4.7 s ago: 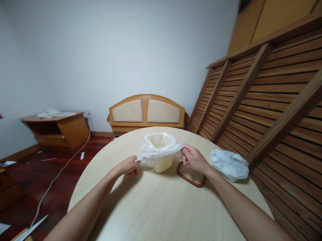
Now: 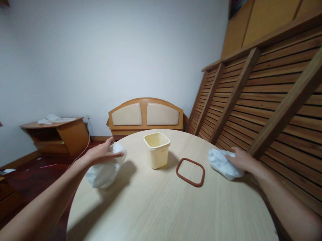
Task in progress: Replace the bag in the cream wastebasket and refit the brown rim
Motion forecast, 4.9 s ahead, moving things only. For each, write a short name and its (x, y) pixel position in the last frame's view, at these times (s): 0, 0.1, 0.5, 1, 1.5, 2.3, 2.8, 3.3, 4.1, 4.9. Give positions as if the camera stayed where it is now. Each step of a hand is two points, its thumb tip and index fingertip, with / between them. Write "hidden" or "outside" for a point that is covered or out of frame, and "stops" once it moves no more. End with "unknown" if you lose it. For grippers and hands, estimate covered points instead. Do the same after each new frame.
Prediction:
empty white plastic bag: (106, 168) (109, 173) (114, 173) (110, 168) stops
white plastic bag with paper scraps: (224, 163) (225, 164) (218, 154) (177, 173) (183, 167) (166, 167) (167, 166) (159, 177) (162, 164) (170, 159)
left hand: (122, 152)/(113, 139) (124, 156)/(116, 139) (131, 153)/(127, 142) (180, 142)/(180, 137) (172, 133)/(171, 132) (178, 143)/(173, 137) (168, 134)/(162, 122) (166, 130)/(165, 124) (148, 126)/(140, 127) (145, 122)/(149, 118)
right hand: (226, 153)/(228, 149) (229, 155)/(229, 154) (214, 136)/(216, 134) (175, 149)/(178, 144) (179, 139)/(175, 134) (180, 126)/(184, 111) (172, 135)/(171, 120) (172, 128)/(172, 120) (187, 117)/(188, 115) (214, 107)/(216, 106)

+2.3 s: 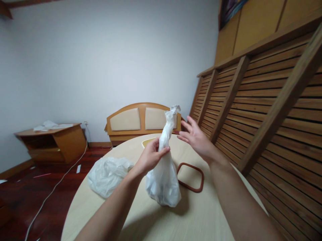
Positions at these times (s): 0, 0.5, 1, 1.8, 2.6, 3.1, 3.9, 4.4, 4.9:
white plastic bag with paper scraps: (164, 173) (164, 171) (157, 183) (158, 171) (167, 165) (181, 178) (169, 190) (192, 175) (172, 162)
left hand: (175, 148)/(170, 142) (165, 140)/(159, 128) (162, 136)/(162, 130) (145, 132)/(137, 133) (142, 128)/(146, 124) (183, 163)/(183, 158) (165, 144)/(164, 133) (176, 164)/(178, 168) (144, 140)/(144, 143)
right hand: (176, 131)/(180, 117) (169, 140)/(168, 126) (168, 134)/(168, 126) (182, 123)/(183, 121) (207, 113)/(209, 112) (196, 124)/(196, 119) (169, 143)/(166, 139) (209, 121)/(216, 98) (208, 111)/(211, 105)

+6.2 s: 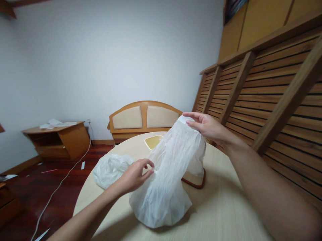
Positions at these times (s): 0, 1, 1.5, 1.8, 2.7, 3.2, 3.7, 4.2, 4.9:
white plastic bag with paper scraps: (167, 175) (158, 191) (166, 205) (164, 202) (158, 128) (160, 135) (163, 137) (164, 135) (164, 143)
left hand: (153, 171)/(155, 169) (131, 177)/(133, 173) (157, 215)/(155, 174) (163, 202)/(166, 183) (155, 129)/(157, 126) (159, 140)/(157, 131) (155, 134)/(156, 130) (144, 126)/(150, 121) (160, 146)/(164, 143)
right hand: (184, 122)/(181, 115) (185, 169)/(181, 160) unknown

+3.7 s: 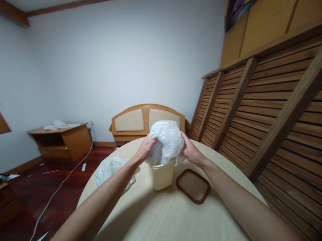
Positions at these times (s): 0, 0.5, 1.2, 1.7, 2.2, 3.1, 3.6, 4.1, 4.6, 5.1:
white plastic bag with paper scraps: (165, 142) (166, 140) (167, 148) (164, 139) (169, 140) (155, 169) (157, 153) (157, 157) (159, 169) (164, 177)
left hand: (158, 139)/(158, 135) (147, 130)/(153, 126) (162, 151)/(167, 148) (148, 130)/(148, 132) (161, 147)/(161, 134) (143, 145)/(141, 145) (142, 147)/(143, 152) (142, 151)/(145, 150) (144, 161)/(143, 152) (147, 151)/(146, 148)
right hand: (170, 151)/(173, 130) (181, 138)/(182, 124) (168, 150)/(169, 146) (178, 131)/(179, 118) (177, 139)/(171, 114) (155, 165)/(152, 158) (167, 139)/(165, 138) (173, 156)/(170, 148) (186, 179)/(182, 181) (179, 154)/(178, 156)

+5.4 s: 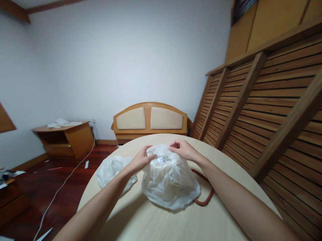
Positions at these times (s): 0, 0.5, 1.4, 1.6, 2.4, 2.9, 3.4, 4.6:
white plastic bag with paper scraps: (168, 177) (169, 185) (170, 190) (171, 192) (169, 194) (172, 193) (172, 189) (175, 193)
cream wastebasket: (165, 175) (170, 185) (171, 189) (172, 191) (169, 192) (170, 190) (169, 188) (174, 190)
brown wastebasket rim: (201, 187) (201, 187) (201, 187) (201, 187) (201, 187) (195, 178) (209, 175) (163, 163)
left hand: (156, 154)/(153, 147) (155, 164)/(159, 153) (160, 170)/(158, 151) (159, 177)/(156, 152) (163, 198)/(147, 159) (163, 192)/(163, 173) (166, 191)/(148, 158) (173, 197)/(150, 164)
right hand: (168, 148)/(169, 149) (174, 146)/(175, 148) (176, 144)/(171, 144) (183, 158)/(175, 150) (175, 213)/(170, 178) (194, 210)/(188, 172) (203, 178)/(211, 169) (164, 182)/(163, 149)

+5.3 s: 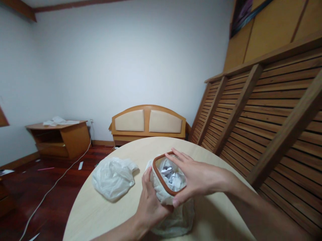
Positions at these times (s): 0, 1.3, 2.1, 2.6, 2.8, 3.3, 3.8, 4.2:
white plastic bag with paper scraps: (172, 197) (181, 201) (178, 199) (175, 195) (174, 194) (176, 195) stops
brown wastebasket rim: (171, 173) (170, 169) (179, 169) (177, 166) (177, 164) (183, 167) (186, 167) (189, 169)
left hand: (172, 200)/(149, 167) (164, 195)/(150, 172) (166, 188)/(167, 155) (164, 189)/(160, 155) stops
right hand: (176, 206)/(165, 154) (157, 178)/(165, 159) (176, 194)/(167, 158) (186, 196)/(179, 151) (190, 197)/(180, 154) (189, 200)/(178, 164) (191, 199)/(177, 166) (191, 199)/(178, 163)

